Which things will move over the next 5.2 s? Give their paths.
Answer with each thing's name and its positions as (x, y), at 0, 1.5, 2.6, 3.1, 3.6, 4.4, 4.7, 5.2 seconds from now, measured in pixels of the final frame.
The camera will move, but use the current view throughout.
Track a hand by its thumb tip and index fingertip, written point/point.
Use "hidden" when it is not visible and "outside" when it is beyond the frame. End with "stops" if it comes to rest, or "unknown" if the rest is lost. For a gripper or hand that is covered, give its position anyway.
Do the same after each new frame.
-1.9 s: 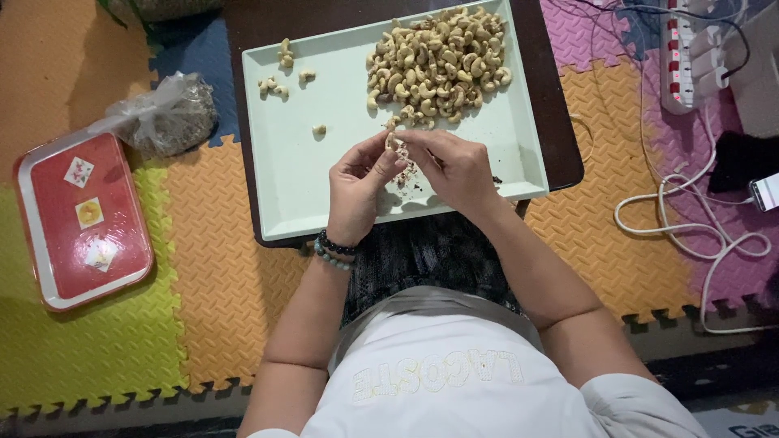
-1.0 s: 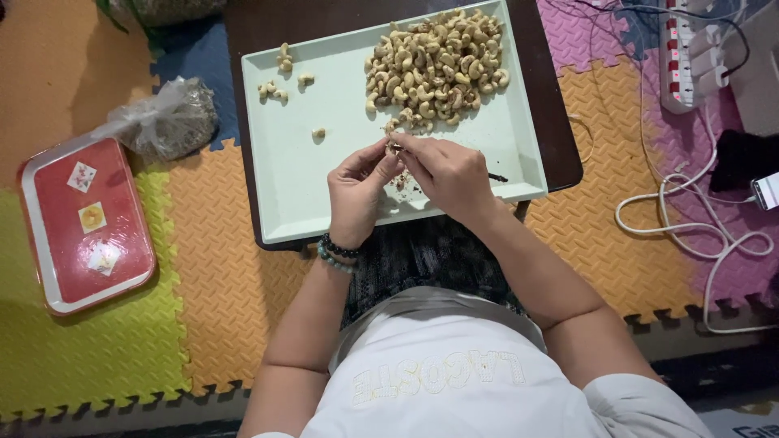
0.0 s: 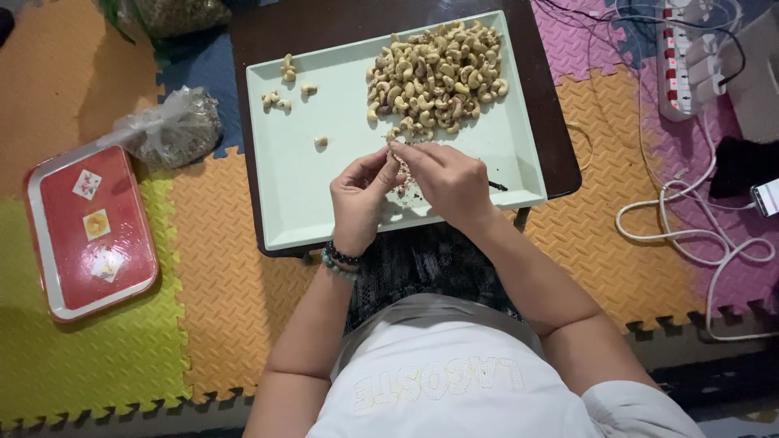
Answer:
small black-handled knife: (452, 170) (444, 169) (467, 172) (473, 173) (606, 227) hidden hidden hidden
cashew nut: (392, 151) (384, 154) (376, 149) (350, 127) (326, 114) stops
left hand: (392, 161)/(387, 151) (380, 155)/(383, 145) (364, 147)/(369, 141) (347, 127)/(339, 131) (389, 130)/(386, 121) (399, 160)/(394, 152) (402, 165)/(403, 150) (395, 167)/(394, 146)
right hand: (408, 155)/(390, 141) (405, 156)/(390, 146) (428, 161)/(418, 139) (430, 166)/(423, 137) (659, 237)/(674, 246) (624, 260)/(626, 258) (612, 261)/(609, 254) (579, 173)/(568, 154)

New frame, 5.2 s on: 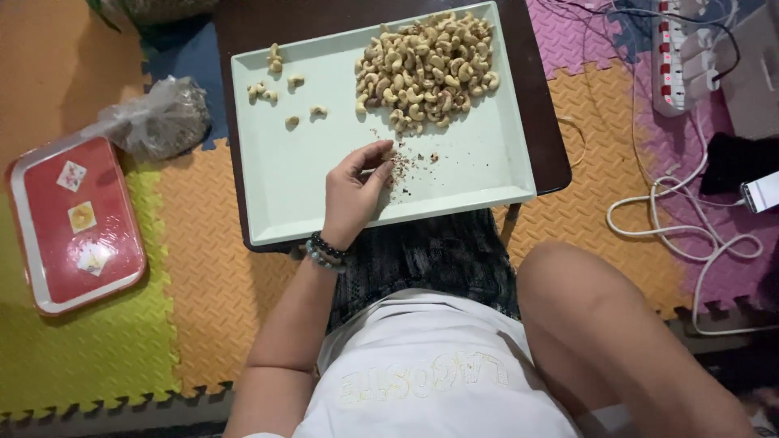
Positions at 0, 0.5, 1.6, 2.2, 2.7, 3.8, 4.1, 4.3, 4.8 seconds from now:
right hand: (576, 172)/(565, 153) (489, 153)/(473, 127) (390, 155)/(381, 147) (391, 159)/(382, 150) (394, 161)/(385, 150) (399, 158)/(388, 144) stops

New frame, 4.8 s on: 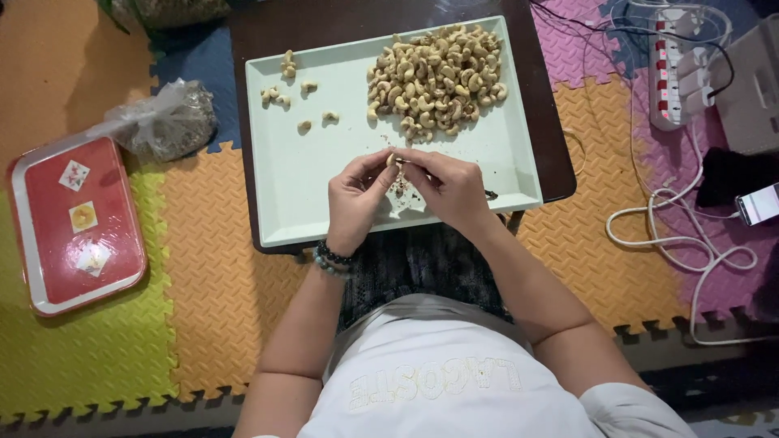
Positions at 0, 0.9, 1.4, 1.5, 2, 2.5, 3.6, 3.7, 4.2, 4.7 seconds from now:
left hand: (399, 169)/(391, 151) (379, 158)/(381, 147) (391, 167)/(388, 146) (391, 167)/(389, 147) (390, 173)/(384, 147) (389, 170)/(388, 150) (385, 164)/(381, 149) stops

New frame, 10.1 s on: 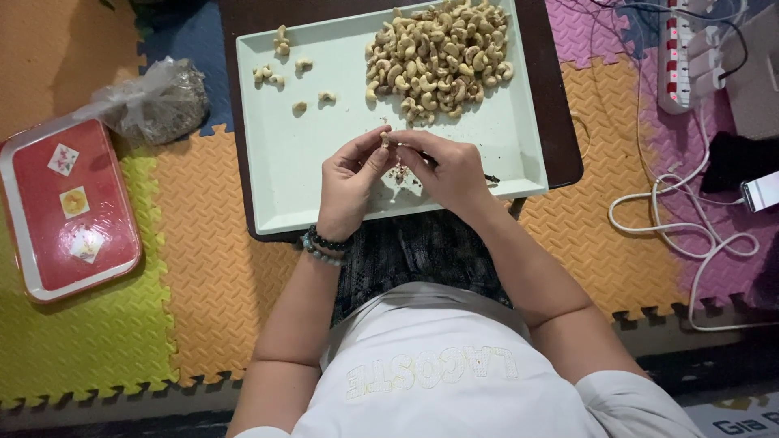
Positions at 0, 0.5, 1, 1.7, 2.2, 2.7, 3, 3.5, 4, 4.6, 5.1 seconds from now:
left hand: (386, 147)/(387, 128) (387, 149)/(390, 133) (390, 151)/(389, 128) (393, 152)/(391, 130) (386, 146)/(391, 136) (382, 143)/(388, 132) (371, 138)/(375, 128) (373, 139)/(382, 133) (376, 138)/(383, 137) stops

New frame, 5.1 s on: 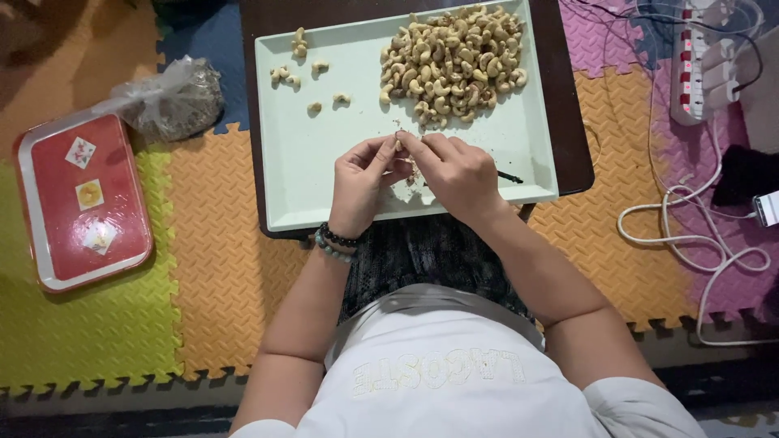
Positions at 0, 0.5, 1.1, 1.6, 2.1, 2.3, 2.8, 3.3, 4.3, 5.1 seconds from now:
left hand: (392, 139)/(400, 141) (392, 143)/(396, 140) (394, 146)/(390, 131) (396, 150)/(390, 135) (402, 152)/(396, 136) (402, 150)/(397, 133) (401, 150)/(399, 135) (402, 151)/(403, 137) (402, 155)/(406, 142) (397, 156)/(406, 142)

